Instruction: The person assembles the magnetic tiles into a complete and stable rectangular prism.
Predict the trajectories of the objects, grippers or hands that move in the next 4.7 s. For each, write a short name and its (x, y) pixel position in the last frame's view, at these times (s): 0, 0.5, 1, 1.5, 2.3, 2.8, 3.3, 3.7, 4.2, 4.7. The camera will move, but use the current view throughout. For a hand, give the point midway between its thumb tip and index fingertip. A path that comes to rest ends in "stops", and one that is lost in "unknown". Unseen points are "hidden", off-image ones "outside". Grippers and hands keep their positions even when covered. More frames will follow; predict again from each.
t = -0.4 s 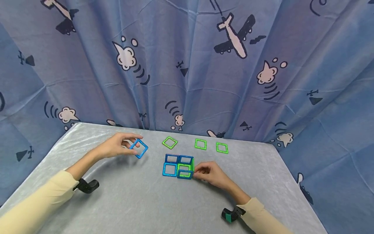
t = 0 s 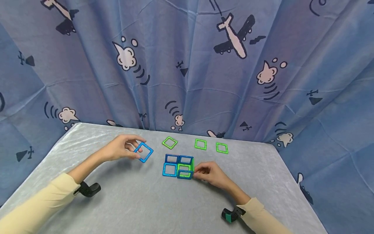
blue square magnetic tile: (143, 152) (148, 156) (155, 163) (163, 172) (166, 173) (167, 174) stops
left hand: (150, 150) (154, 154) (162, 160) (170, 168) (172, 169) (173, 170) (177, 171) (176, 171) (173, 171) (172, 172)

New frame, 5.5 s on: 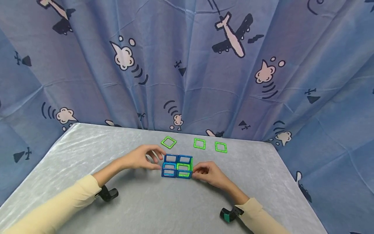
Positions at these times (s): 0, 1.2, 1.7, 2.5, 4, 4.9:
green square magnetic tile: (168, 142) (168, 142) (168, 142) (168, 142) (156, 138) (142, 155)
left hand: (170, 161) (166, 144) (170, 140) (175, 142) (161, 137) (148, 153)

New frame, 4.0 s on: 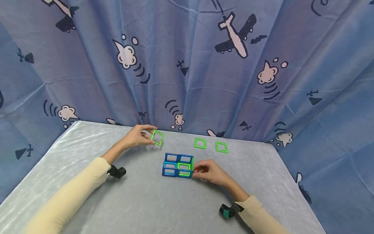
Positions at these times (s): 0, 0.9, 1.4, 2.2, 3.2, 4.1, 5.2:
green square magnetic tile: (157, 137) (144, 154) (149, 159) (156, 162) (161, 163) stops
left hand: (162, 136) (149, 152) (155, 157) (162, 160) (167, 159) (170, 160) (169, 162)

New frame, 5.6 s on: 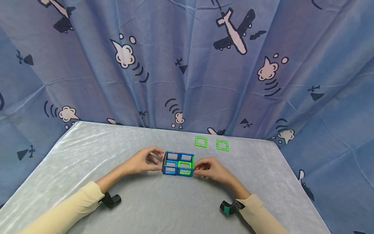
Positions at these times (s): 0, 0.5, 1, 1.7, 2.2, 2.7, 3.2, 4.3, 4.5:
green square magnetic tile: (223, 145) (223, 145) (223, 145) (223, 145) (222, 146) (223, 148) (219, 151) (202, 154) (198, 155)
right hand: (200, 171) (216, 158) (228, 150) (231, 145) (229, 146) (230, 148) (227, 152) (210, 154) (206, 156)

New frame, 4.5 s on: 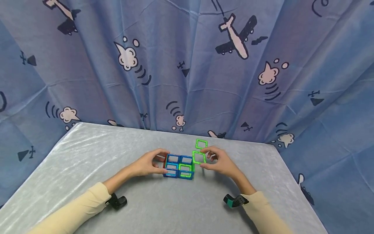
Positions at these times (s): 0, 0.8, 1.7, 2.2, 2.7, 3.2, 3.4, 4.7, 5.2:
green square magnetic tile: (199, 158) (189, 162) stops
right hand: (207, 158) (197, 162) (196, 162) (196, 163) (197, 163) (199, 165) (198, 163) stops

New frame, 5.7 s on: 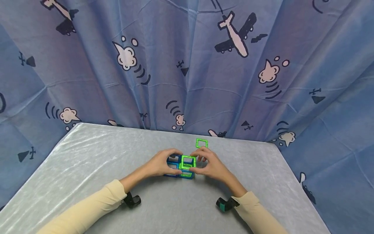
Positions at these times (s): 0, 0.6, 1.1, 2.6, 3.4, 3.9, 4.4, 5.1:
green square magnetic tile: (202, 144) (202, 144) (202, 144) (202, 144) (202, 144) (203, 145) (203, 146) (194, 149)
left hand: (189, 163) (189, 163) (189, 163) (174, 161) stops
right hand: (196, 163) (196, 163) (197, 163) (214, 145) (210, 145) (211, 145) (211, 147) (202, 150)

